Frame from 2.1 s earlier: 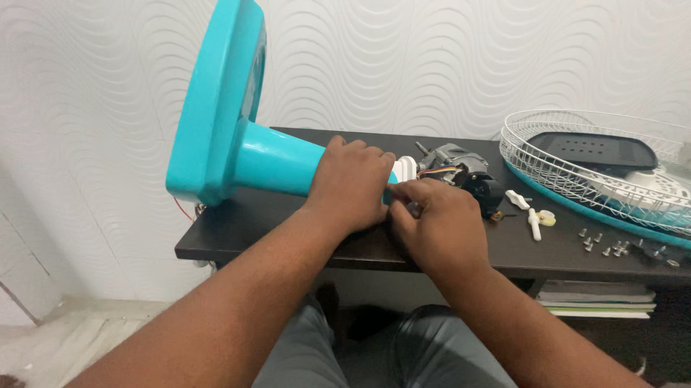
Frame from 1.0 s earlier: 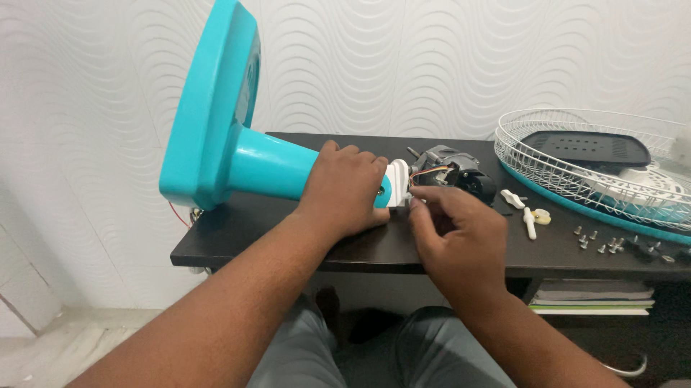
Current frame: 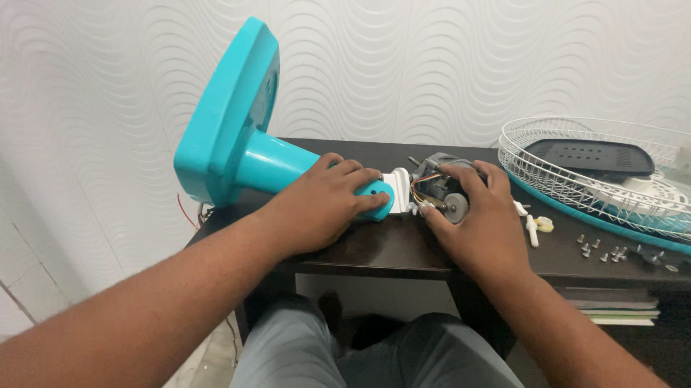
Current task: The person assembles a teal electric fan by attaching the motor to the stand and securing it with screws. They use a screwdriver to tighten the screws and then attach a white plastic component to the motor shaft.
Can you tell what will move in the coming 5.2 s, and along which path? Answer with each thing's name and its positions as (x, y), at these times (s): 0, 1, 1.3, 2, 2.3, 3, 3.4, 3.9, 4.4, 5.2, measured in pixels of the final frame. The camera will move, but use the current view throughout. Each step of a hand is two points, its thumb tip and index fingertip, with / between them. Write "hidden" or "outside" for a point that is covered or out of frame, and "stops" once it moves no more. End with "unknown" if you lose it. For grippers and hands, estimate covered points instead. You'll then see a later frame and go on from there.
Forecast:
teal fan stand with motor: (283, 167) (260, 151) (290, 158) (269, 161) (267, 177) (266, 199) (268, 203) (275, 197) stops
left hand: (354, 213)/(387, 196) (351, 199)/(381, 166) (348, 180)/(365, 153) (333, 167)/(339, 165) (327, 174)/(333, 176) (327, 189)/(328, 186) (331, 196)/(333, 189) (331, 203)/(321, 185) (334, 202)/(323, 197) (333, 203)/(323, 201)
right hand: (426, 211)/(446, 165) (440, 199)/(457, 158) (443, 188)/(456, 142) (418, 157)/(417, 106) (407, 158)/(402, 113) (401, 180)/(390, 100) (395, 182)/(386, 110) (400, 174)/(409, 106) (541, 206)/(551, 188) (677, 274)/(683, 282)

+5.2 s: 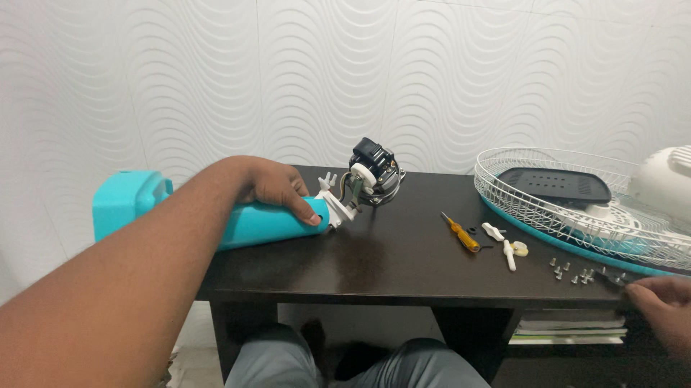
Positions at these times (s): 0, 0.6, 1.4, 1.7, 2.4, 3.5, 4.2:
left hand: (314, 226)/(304, 223) (314, 222)/(305, 223) (324, 216)/(315, 218) (325, 215)/(311, 213) (326, 212)/(308, 207) (328, 216)/(311, 210) (328, 216)/(314, 213)
right hand: (634, 290)/(639, 297) (480, 261)/(481, 253) (329, 226)/(330, 215) (327, 231)/(333, 223) (327, 228)/(333, 222) (326, 229)/(337, 231) (330, 234)/(338, 231)

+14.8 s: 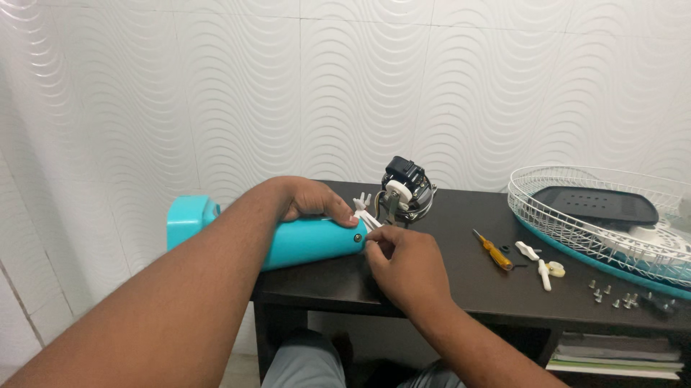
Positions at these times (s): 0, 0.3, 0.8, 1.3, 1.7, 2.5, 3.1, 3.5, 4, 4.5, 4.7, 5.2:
left hand: (356, 225)/(347, 218) (355, 224)/(346, 217) (357, 225)/(346, 218) (357, 224)/(346, 218) (355, 225)/(348, 220) (356, 224)/(344, 217) (356, 226)/(347, 219) (355, 225)/(348, 221) (356, 225)/(344, 215) (356, 225)/(345, 217) (357, 225)/(347, 217) (355, 238)/(351, 227)
right hand: (369, 246)/(368, 239) (369, 246)/(362, 236) (367, 248)/(362, 237) (369, 248)/(362, 242) (368, 247)/(362, 240) (370, 256)/(367, 249) (363, 251)/(366, 242) (367, 248)/(359, 238) (368, 250)/(362, 238) (374, 254)/(373, 247) (366, 254)/(379, 257) (362, 269)/(362, 198)

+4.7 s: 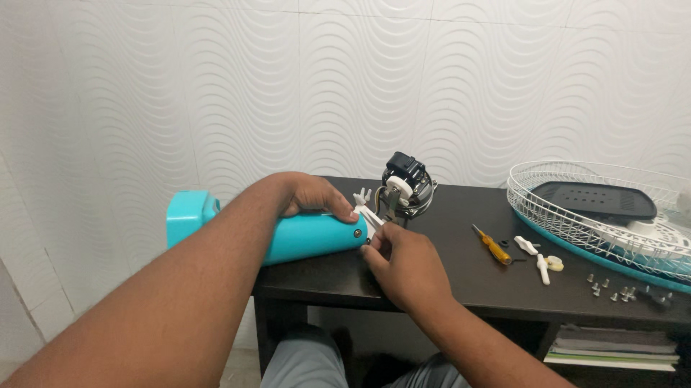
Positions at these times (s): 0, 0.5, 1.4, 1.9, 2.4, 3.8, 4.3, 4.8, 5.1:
teal fan stand with motor: (294, 238) (295, 241) (308, 239) (267, 218) (264, 218) (303, 237) (265, 215) (301, 229) (271, 207)
left hand: (357, 220)/(347, 212) (354, 234)/(350, 222) (356, 243)/(356, 222) (359, 246)/(361, 216) (359, 246)/(361, 212) (355, 241)/(358, 213) (350, 246)/(361, 211) (344, 242)/(339, 228) (349, 231)/(343, 205)
right hand: (366, 250)/(379, 252) (362, 265)/(362, 193) (370, 263)/(364, 210) (370, 259)/(362, 210) (372, 259)/(363, 211) (402, 223)/(408, 201) (408, 203)/(449, 189) (412, 225)/(462, 207) (415, 221)/(453, 193)

